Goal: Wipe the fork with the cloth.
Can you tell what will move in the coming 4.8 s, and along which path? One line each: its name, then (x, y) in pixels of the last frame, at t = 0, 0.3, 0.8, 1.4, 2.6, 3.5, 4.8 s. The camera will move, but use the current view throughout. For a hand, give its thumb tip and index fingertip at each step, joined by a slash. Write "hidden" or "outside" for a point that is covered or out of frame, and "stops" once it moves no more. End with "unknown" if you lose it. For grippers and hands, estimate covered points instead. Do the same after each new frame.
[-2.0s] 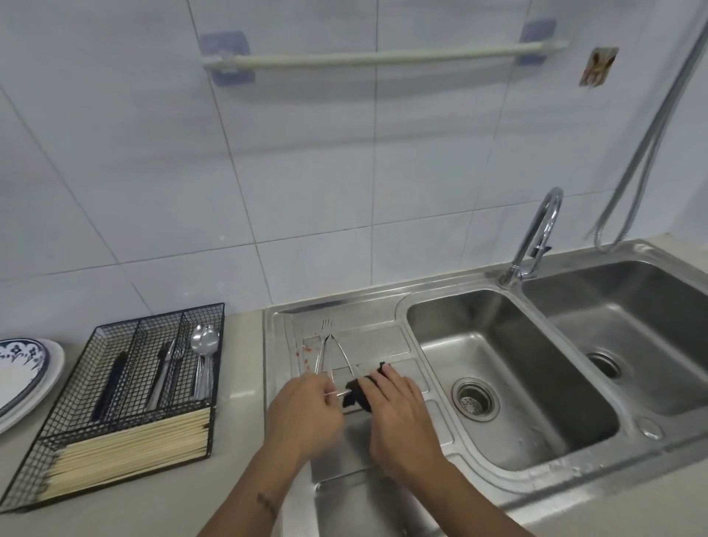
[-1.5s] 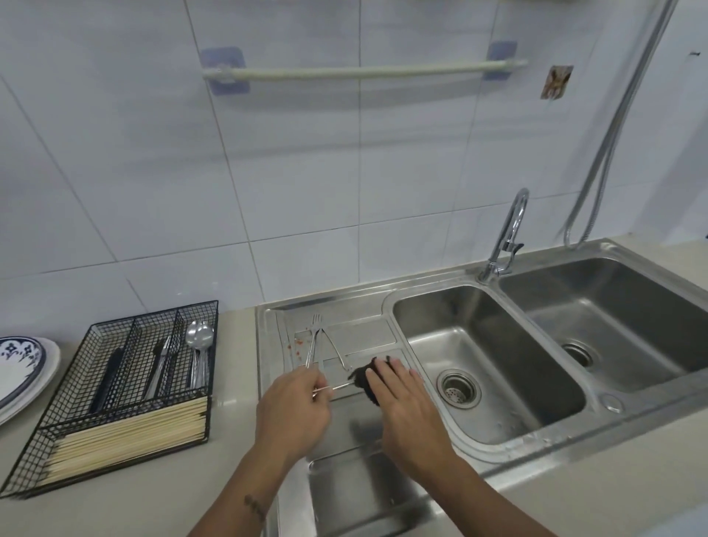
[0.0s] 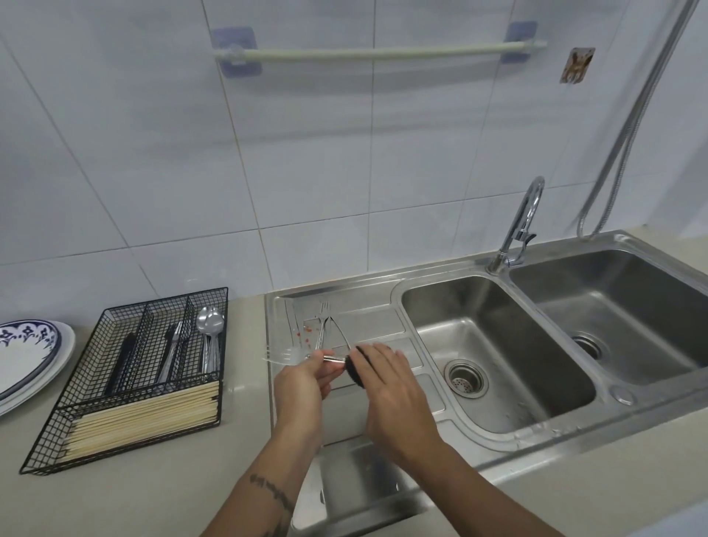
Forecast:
black cloth: (355, 368) (364, 359) (362, 364) (377, 374) (366, 351) (322, 356) (361, 350)
metal fork: (316, 358) (324, 348) (331, 352) (334, 353) (341, 369) (177, 337) (164, 356)
left hand: (319, 357)/(335, 354) (326, 344)/(340, 338) (336, 345)/(338, 351) (325, 348)/(331, 351) (335, 366)/(343, 373) (177, 352)/(172, 336) (319, 340)/(314, 337)
right hand: (379, 400)/(357, 351) (388, 383)/(361, 350) (376, 387)/(358, 347) (391, 403)/(365, 368) (381, 376)/(357, 349) (346, 384)/(316, 354) (370, 381)/(351, 348)

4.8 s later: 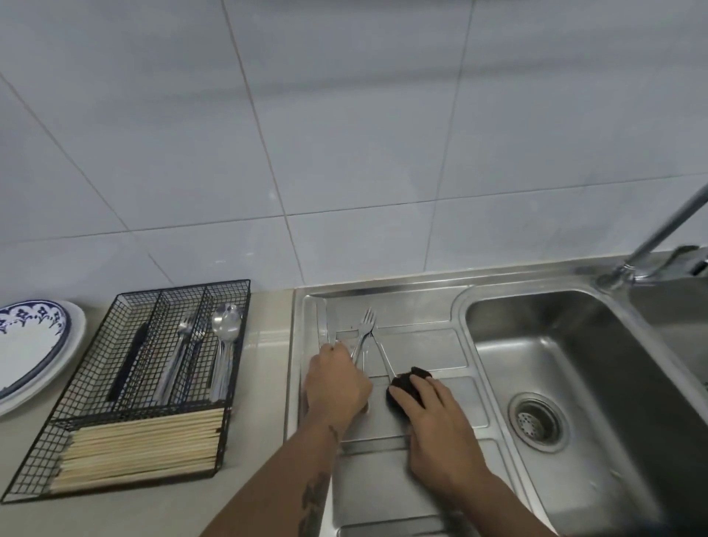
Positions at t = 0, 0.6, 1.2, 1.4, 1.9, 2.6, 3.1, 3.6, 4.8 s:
black cloth: (405, 391) (417, 432) (411, 458) (456, 465) (413, 485) (419, 504) (458, 446) (417, 455) (397, 452)
metal fork: (361, 345) (367, 379) (374, 481) (386, 503) (379, 510) (378, 535) (373, 495) (351, 443) (348, 440)
left hand: (352, 367)/(346, 359) (363, 387)/(368, 391) (365, 487)/(358, 491) (366, 505)/(351, 519) (369, 502)/(388, 507) outside (366, 503)/(385, 510) (367, 446)/(362, 441) (361, 440)/(371, 433)
right hand: (413, 437)/(392, 386) (436, 464)/(405, 426) (423, 507)/(396, 461) (480, 504)/(445, 455) (437, 532)/(410, 479) outside/(410, 495) (493, 499)/(460, 439) (444, 519)/(418, 450) (425, 512)/(394, 443)

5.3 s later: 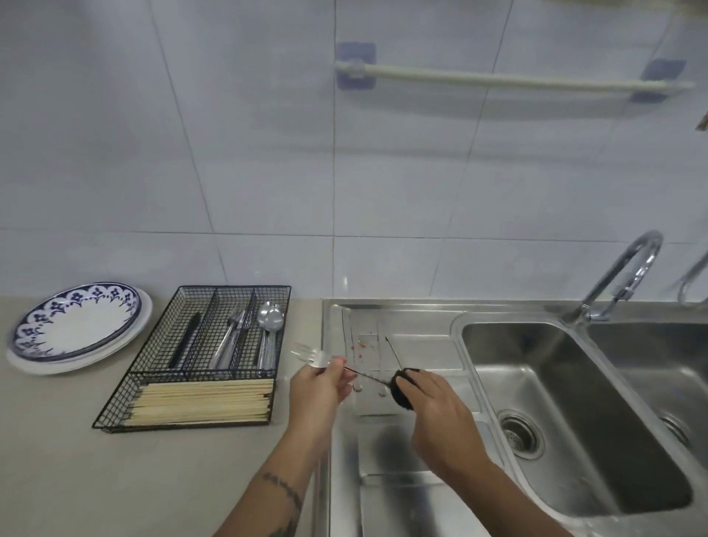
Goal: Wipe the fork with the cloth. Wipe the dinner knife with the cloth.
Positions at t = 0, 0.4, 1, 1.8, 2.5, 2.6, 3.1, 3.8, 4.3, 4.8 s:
black cloth: (404, 387) (353, 369) (394, 373) (430, 378) (421, 399) (422, 404) (411, 382) (452, 406) (455, 420) (426, 421)
metal fork: (342, 368) (264, 345) (228, 331) (224, 336) stops
metal dinner knife: (377, 360) (377, 360) (377, 360) (377, 360) (379, 362) (376, 368) (382, 387) (409, 405) (411, 420) (400, 415)
left hand: (338, 361)/(344, 364) (255, 328)/(271, 328) (229, 338)/(226, 331) (386, 363)/(378, 361) (382, 374)/(375, 364) (377, 373)/(371, 365) (382, 380)/(386, 381) (414, 408)/(413, 412) (404, 421)/(414, 426) (402, 415)/(408, 430)
right hand: (413, 440)/(396, 389) (373, 416)/(358, 365) (424, 400)/(390, 370) (449, 401)/(439, 364) (444, 459)/(423, 409) (445, 460)/(425, 417) (433, 429)/(417, 374) (479, 447)/(455, 391) (468, 462)/(448, 408) (452, 473)/(427, 407)

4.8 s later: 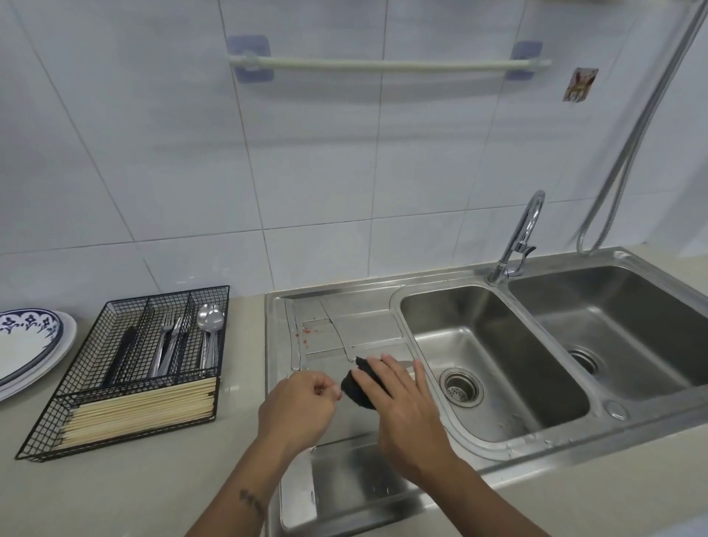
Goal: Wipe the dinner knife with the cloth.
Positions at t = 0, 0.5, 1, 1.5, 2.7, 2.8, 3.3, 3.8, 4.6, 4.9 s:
black cloth: (360, 384) (401, 356) (365, 373) (367, 382) (343, 387) (348, 382) (336, 362) (306, 353) (324, 360) (325, 359)
metal dinner knife: (345, 387) (333, 385) (326, 358) (325, 372) (317, 376) (316, 372) (256, 363) (161, 359) (114, 349) (123, 344)
left hand: (336, 381)/(342, 394) (325, 411)/(340, 407) (345, 364)/(350, 360) (327, 366)/(336, 366) (308, 367)/(327, 374) (302, 364)/(321, 370) (236, 353)/(255, 358) (154, 349)/(168, 353) (105, 353)/(106, 342) (116, 347)/(117, 342)
right hand: (387, 425)/(358, 371) (425, 387)/(407, 346) (384, 403)/(369, 354) (388, 416)/(367, 366) (363, 429)/(341, 375) (367, 425)/(344, 369) (357, 399)/(336, 355) (313, 411)/(310, 350) (351, 390)/(328, 350) (350, 395)/(329, 351)

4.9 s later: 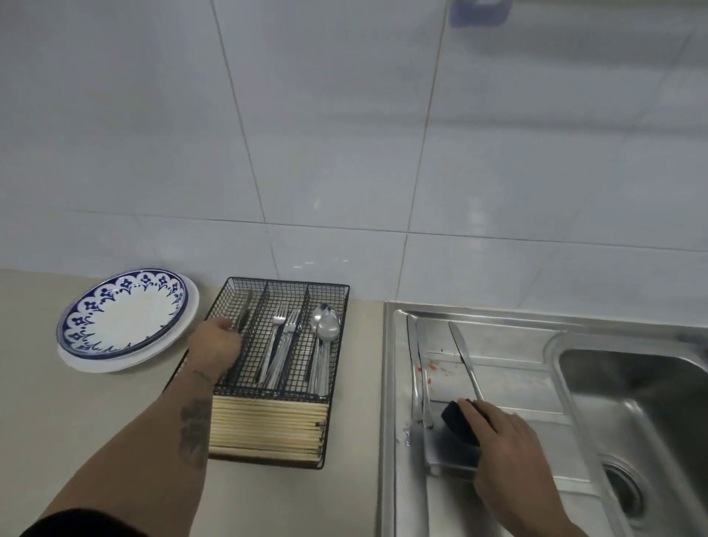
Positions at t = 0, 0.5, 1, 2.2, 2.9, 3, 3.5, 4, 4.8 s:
black cloth: (460, 422) (510, 419) (544, 444) (521, 448) (550, 489) (524, 505) (569, 523) (562, 510) (525, 490)
metal dinner knife: (468, 364) (468, 364) (469, 382) (474, 449) (487, 498) (482, 502) (508, 530) (457, 487) (457, 466)
left hand: (232, 337)/(232, 327) (422, 368)/(432, 362) (490, 410)/(482, 391) (465, 459)/(474, 454) (463, 513)/(479, 510) (471, 518)/(484, 528) outside outside/(491, 524) (473, 479)/(480, 471)
right hand: (492, 489)/(467, 414) (532, 468)/(516, 405) (553, 480)/(552, 421) (538, 533)/(515, 451) outside/(549, 493) outside/(522, 512) outside/(563, 532) outside/(563, 516) outside/(519, 495)

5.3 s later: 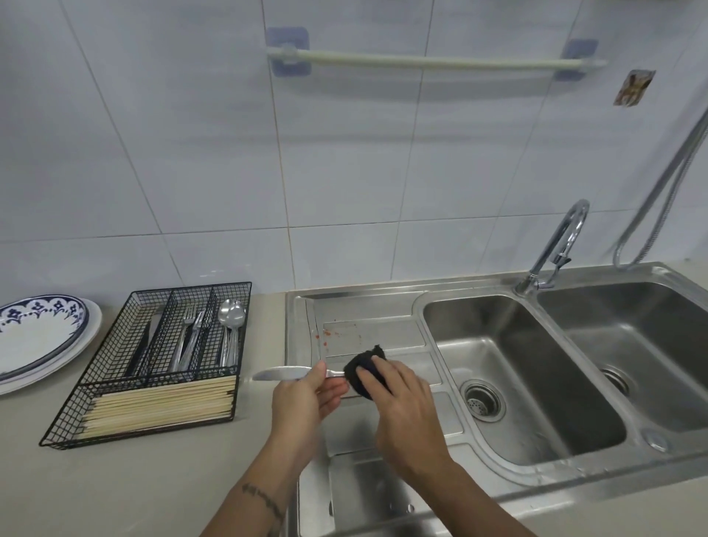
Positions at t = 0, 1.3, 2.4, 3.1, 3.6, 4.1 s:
black cloth: (364, 372) (295, 351) (378, 349) (394, 355) (390, 363) (395, 362)
metal dinner knife: (321, 373) (137, 332) (143, 341) stops
metal dinner knife: (317, 333) (317, 333) (317, 333) (338, 350) (345, 362) (364, 374)
left hand: (323, 365)/(335, 376) (120, 337)/(122, 337) (331, 348)/(321, 343) (331, 364)/(317, 355) (338, 368)/(333, 355) (340, 371)/(343, 374)
right hand: (384, 426)/(361, 375) (331, 390)/(297, 351) (395, 384)/(378, 345) (415, 382)/(396, 350) (410, 391)/(390, 358) (418, 413)/(390, 364)

